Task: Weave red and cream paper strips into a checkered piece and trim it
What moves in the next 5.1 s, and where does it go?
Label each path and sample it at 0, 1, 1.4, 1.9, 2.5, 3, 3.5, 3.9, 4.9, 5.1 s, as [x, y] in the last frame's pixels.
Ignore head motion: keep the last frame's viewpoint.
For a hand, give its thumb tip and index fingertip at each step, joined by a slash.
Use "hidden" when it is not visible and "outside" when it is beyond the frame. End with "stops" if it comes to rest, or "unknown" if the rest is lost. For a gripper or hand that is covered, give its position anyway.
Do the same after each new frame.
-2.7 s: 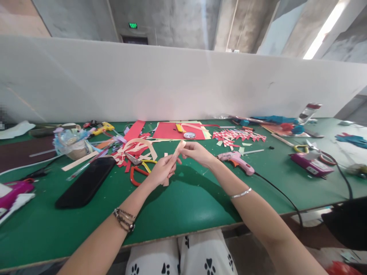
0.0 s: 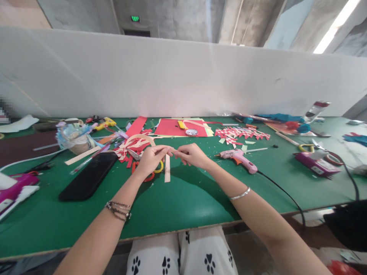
cream paper strip: [168, 148] [166, 138] [168, 136] [171, 138] [167, 147] [172, 143] [174, 139] [190, 165] [168, 157] [168, 157]
left hand: [161, 149]/[164, 154] [138, 138]/[143, 144] [140, 140]/[145, 143] [143, 141]/[146, 148] [157, 148]/[159, 154] [149, 143]/[151, 151] [147, 142]/[149, 151] [150, 145]/[154, 154] [160, 174]/[164, 162] [161, 172]/[165, 162]
right hand: [165, 155]/[170, 162] [178, 138]/[177, 142] [182, 132]/[181, 139] [185, 134]/[187, 143] [162, 151]/[163, 151] [178, 144]/[181, 150] [187, 138]/[188, 145] [196, 147]/[198, 155] [187, 130]/[188, 127] [193, 131]/[195, 129]

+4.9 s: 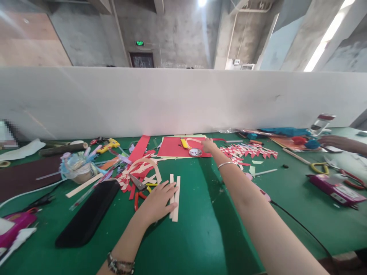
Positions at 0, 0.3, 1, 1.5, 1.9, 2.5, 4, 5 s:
cream paper strip: [195, 140] [195, 140] [198, 139] [207, 170] [202, 196] [175, 206] [184, 178] [191, 185]
left hand: [167, 206]/[171, 190] [168, 205]/[171, 190] [167, 204]/[171, 190] [168, 188]/[159, 163] [180, 202]/[191, 191] [173, 182]/[179, 178] [184, 190]/[186, 197] [177, 191]/[174, 198]
right hand: [192, 150]/[193, 147] [198, 151]/[200, 148] [198, 145]/[200, 143] [207, 154]/[205, 162] [195, 157]/[193, 152] [203, 167]/[205, 168] [191, 182]/[183, 175] [195, 178]/[197, 179]

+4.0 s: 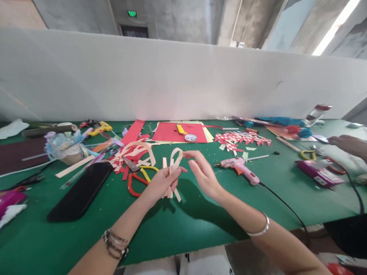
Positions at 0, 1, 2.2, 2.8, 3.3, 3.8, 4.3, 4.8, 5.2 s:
cream paper strip: [176, 159] [183, 166] [182, 175] [182, 172] [180, 170] [178, 168] [176, 164] [172, 154] [174, 151]
left hand: [175, 170]/[177, 177] [168, 171]/[165, 178] [169, 171]/[167, 178] [167, 169]/[169, 172] [164, 166]/[166, 173] [163, 165]/[164, 174] [154, 160]/[157, 168] [137, 153]/[143, 161] [138, 153]/[143, 162]
right hand: [182, 162]/[174, 156] [186, 159]/[189, 160] [169, 175]/[169, 183] [170, 176]/[171, 184] [171, 178]/[176, 180] [174, 174]/[175, 185] [176, 171]/[177, 179] [185, 157]/[186, 161] [193, 150]/[192, 157]

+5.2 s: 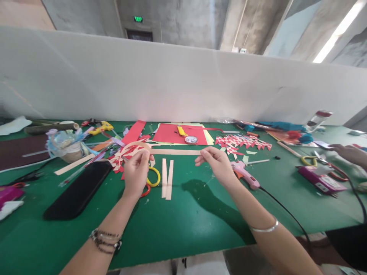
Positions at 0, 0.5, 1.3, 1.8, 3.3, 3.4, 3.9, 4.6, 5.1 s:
cream paper strip: [175, 152] [198, 184] [173, 183] [173, 160] stops
wide red paper strip: [134, 133] [134, 133] [134, 133] [134, 133] [130, 136] [131, 135] [125, 119] [191, 203] [198, 210]
left hand: [139, 153]/[143, 162] [136, 156]/[143, 162] [146, 160]/[150, 168] [150, 162]/[153, 171] [125, 127]/[122, 125] [122, 131]/[119, 128] [113, 123]/[108, 118] [153, 206]/[159, 203] [154, 229]/[165, 226]
right hand: [194, 151]/[193, 159] [210, 162]/[211, 170] [157, 200]/[153, 172] [152, 180]/[151, 168] [164, 178]/[159, 177] [164, 178]/[159, 177] [163, 179]/[159, 178] [189, 197]/[181, 198] [179, 247]/[174, 228]

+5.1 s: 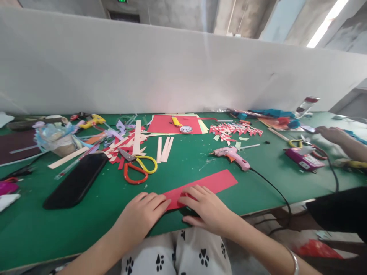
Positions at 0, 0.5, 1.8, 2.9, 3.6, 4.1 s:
wide red paper strip: [192, 190] [187, 191] [182, 186] [178, 189] [174, 189] [175, 189]
left hand: [152, 209]/[162, 206] [152, 201]/[149, 213] [152, 199]/[146, 210] [143, 204]/[139, 204] [139, 205]/[133, 218] [152, 229]/[158, 206]
right hand: [175, 222]/[170, 207] [175, 198]/[180, 201] [181, 191]/[189, 194] [159, 205]/[166, 205] [160, 203]/[171, 203] [158, 203]/[169, 203]

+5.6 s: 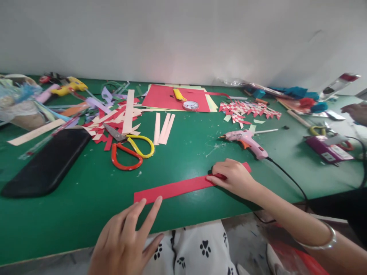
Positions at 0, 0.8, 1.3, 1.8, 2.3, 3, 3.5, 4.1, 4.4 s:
wide red paper strip: [192, 184] [190, 184] [184, 192] [180, 199] [181, 197] [177, 198] [180, 195] [182, 195] [189, 194]
left hand: [147, 230]/[149, 202] [160, 226]/[167, 196] [181, 213]/[177, 188] [174, 192]/[170, 201] [171, 190]/[167, 202] [157, 196]/[150, 209] [149, 228]/[162, 200] [152, 263]/[167, 209] [148, 261]/[165, 210]
right hand: [199, 178]/[211, 182] [204, 176]/[217, 180] [201, 186]/[205, 190] [203, 183]/[210, 186] [201, 181]/[209, 185] [201, 181]/[210, 186] [200, 182]/[209, 185] [202, 183]/[210, 187] [214, 180]/[219, 186]

